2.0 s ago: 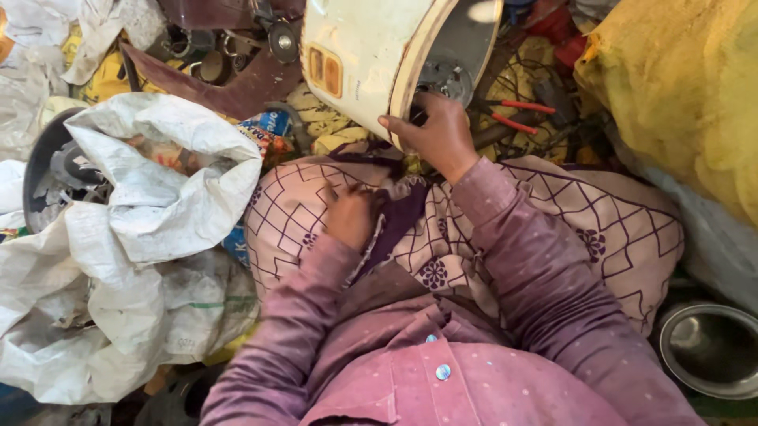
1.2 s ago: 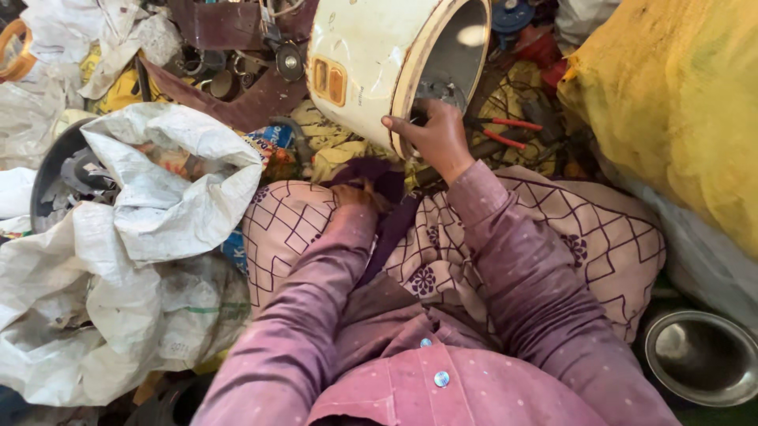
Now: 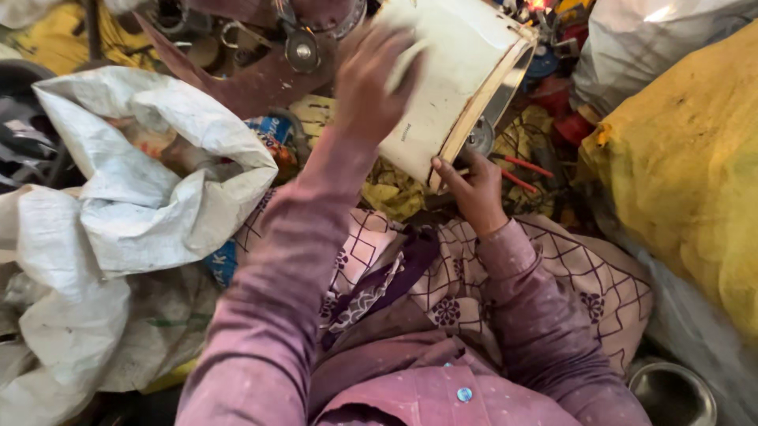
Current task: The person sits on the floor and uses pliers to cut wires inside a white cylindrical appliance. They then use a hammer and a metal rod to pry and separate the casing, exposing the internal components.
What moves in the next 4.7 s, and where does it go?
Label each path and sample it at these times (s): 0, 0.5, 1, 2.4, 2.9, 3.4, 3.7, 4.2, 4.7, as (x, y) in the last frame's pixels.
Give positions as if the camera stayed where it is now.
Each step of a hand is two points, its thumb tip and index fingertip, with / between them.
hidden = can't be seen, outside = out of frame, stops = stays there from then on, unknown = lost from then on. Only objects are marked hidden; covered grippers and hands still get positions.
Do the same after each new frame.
white cylindrical rice cooker body: (441, 85) hidden hidden (432, 100) (436, 96) (475, 131) (478, 133) (471, 153) (465, 168)
wooden-handled hammer: (436, 202) (436, 202) hidden (501, 59) outside (601, 90) (676, 260) (559, 298) (542, 291)
right hand: (436, 164)/(444, 155) (504, 177)/(492, 173) (480, 174)/(470, 177) (509, 118)/(528, 117) outside (592, 84)/(591, 126) (637, 287)/(624, 313) (553, 337)/(558, 347) (538, 329)/(544, 341)

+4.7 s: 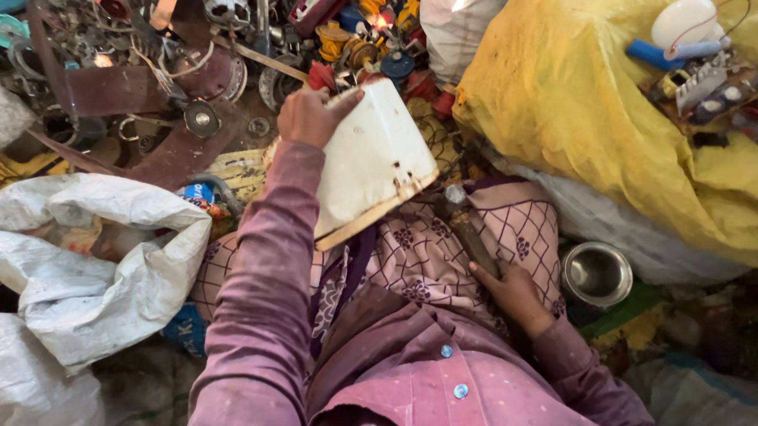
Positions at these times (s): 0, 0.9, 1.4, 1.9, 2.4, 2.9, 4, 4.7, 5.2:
white cylindrical rice cooker body: (358, 163) (284, 141) (278, 146) (273, 152) (278, 153) (279, 154) (261, 177) stops
wooden-handled hammer: (470, 237) (462, 237) (373, 236) (384, 250) stops
red-handled pliers: (402, 180) (402, 180) (402, 180) (402, 180) (377, 190) (365, 195) stops
green-handled screwdriver: hidden hidden hidden hidden hidden hidden (438, 217) (441, 219) (445, 199)
left hand: (362, 98)/(325, 113) (217, 102)/(213, 126) (213, 122)/(217, 157) (214, 129)/(217, 167) (212, 131)/(219, 162) (212, 131)/(220, 162) (289, 141)/(276, 168) (293, 142)/(280, 169) (300, 142)/(284, 172)
right hand: (474, 267)/(486, 275) (468, 271)/(484, 269) (389, 274)/(392, 253) (417, 184)/(424, 180) (397, 200)/(399, 191) (417, 204)/(434, 178) (447, 232)/(447, 205) (449, 235)/(452, 213) (457, 212)/(457, 198)

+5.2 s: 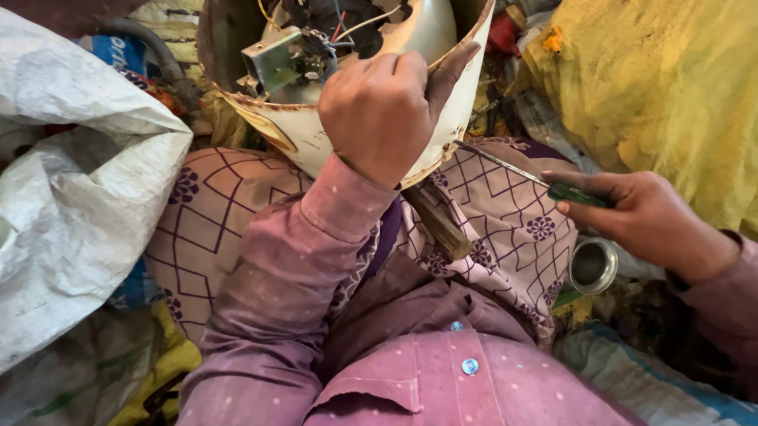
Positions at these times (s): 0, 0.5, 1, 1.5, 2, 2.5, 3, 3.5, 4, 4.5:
white cylindrical rice cooker body: (353, 77) (339, 75) (329, 75) (320, 61) (329, 53) (338, 48) (342, 56) (311, 69) (312, 74) (320, 72)
green-handled screwdriver: (547, 187) (530, 169) (541, 164) (535, 125) (554, 93) (542, 75) (526, 145) (516, 166) (504, 170) (562, 135)
left hand: (473, 54)/(407, 87) (401, 5)/(349, 47) (392, 1)/(344, 43) outside/(372, 8) outside/(358, 12) outside outside/(296, 24) outside/(258, 31) outside/(277, 12) outside/(268, 23)
right hand: (566, 213)/(556, 190) (561, 199)/(533, 168) (566, 184)/(550, 160) (548, 156)/(540, 123) (576, 121)/(563, 91) (597, 103)/(563, 82) (548, 178)/(544, 139) (541, 194)/(534, 162) (530, 196)/(523, 164) (571, 169)/(572, 138)

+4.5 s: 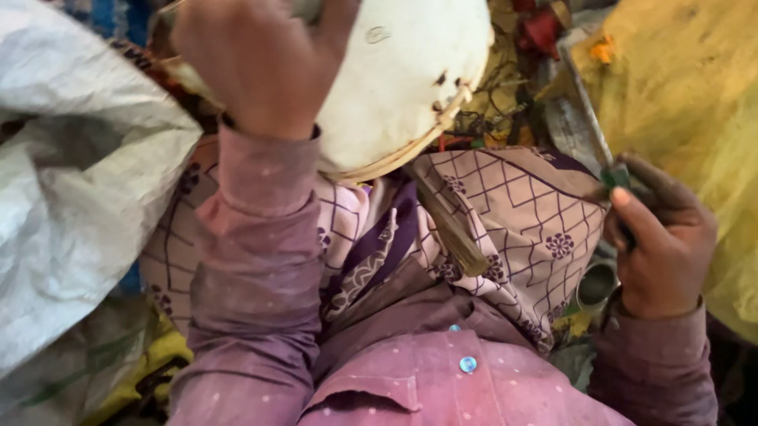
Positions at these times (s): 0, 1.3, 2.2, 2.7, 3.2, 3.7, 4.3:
white cylindrical rice cooker body: (349, 69) (359, 46) (334, 50) (361, 47) outside (381, 2) (345, 55)
green-handled screwdriver: (606, 160) hidden (493, 98) (493, 98) (493, 98) (493, 98) hidden
metal T-handle socket driver: hidden hidden (557, 149) (570, 143) (552, 132) (541, 138) (585, 154)
left hand: outside/(296, 7) outside/(276, 15) outside outside/(337, 16) outside/(311, 35) outside/(328, 36) outside/(376, 39)
right hand: (609, 195)/(614, 161) (444, 126)/(439, 122) (590, 143)/(575, 140) (579, 144)/(608, 149) (545, 136)/(539, 124) (529, 143)/(524, 137) (569, 159)/(560, 152)

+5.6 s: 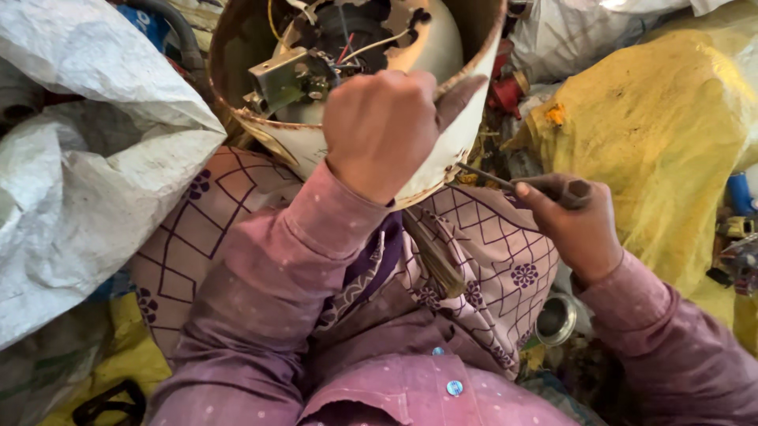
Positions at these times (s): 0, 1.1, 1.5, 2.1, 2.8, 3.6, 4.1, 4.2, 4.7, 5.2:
white cylindrical rice cooker body: (358, 85) (350, 80) (345, 86) (348, 87) (350, 95) (354, 92) (351, 98) (346, 98) (353, 102) (357, 96)
metal T-handle socket driver: (533, 187) (532, 165) (544, 165) (533, 161) (546, 174) (544, 176) (554, 164) (556, 166) (549, 175) (540, 176)
left hand: (483, 85)/(416, 108) (480, 64)/(419, 95) (481, 63)/(421, 93) (474, 74)/(427, 98) (480, 77)/(433, 97) (484, 58)/(426, 86) (482, 67)/(427, 92) (481, 68)/(428, 93) (480, 73)/(431, 96) (487, 68)/(429, 99)
right hand: (522, 190)/(520, 189) (538, 181)/(518, 155) (527, 171)/(525, 166) (540, 177)/(530, 140) (563, 173)/(574, 135) (538, 185)/(541, 172) (550, 172)/(598, 116) (544, 181)/(586, 125) (550, 173)/(538, 177) (543, 189)/(534, 166)

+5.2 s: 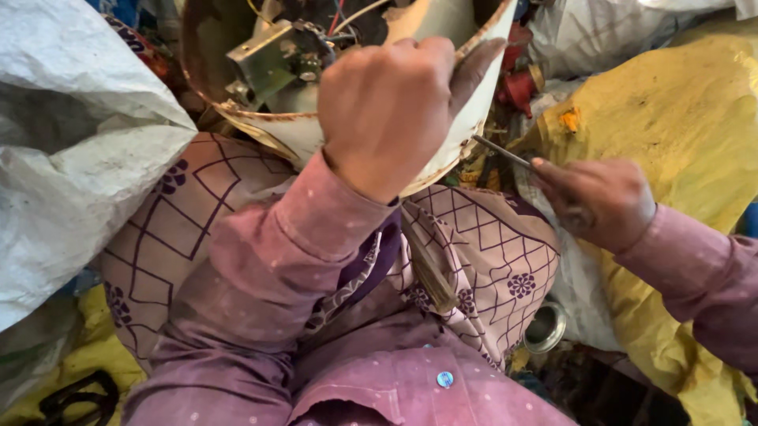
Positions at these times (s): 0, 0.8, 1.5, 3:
white cylindrical rice cooker body: (349, 77) (343, 81) (342, 83) (337, 96)
metal T-handle socket driver: (542, 174) (552, 163) (552, 171) (564, 199)
right hand: (544, 188)/(537, 163) (543, 167)/(540, 170) (538, 174)/(537, 162) (553, 208)/(640, 122)

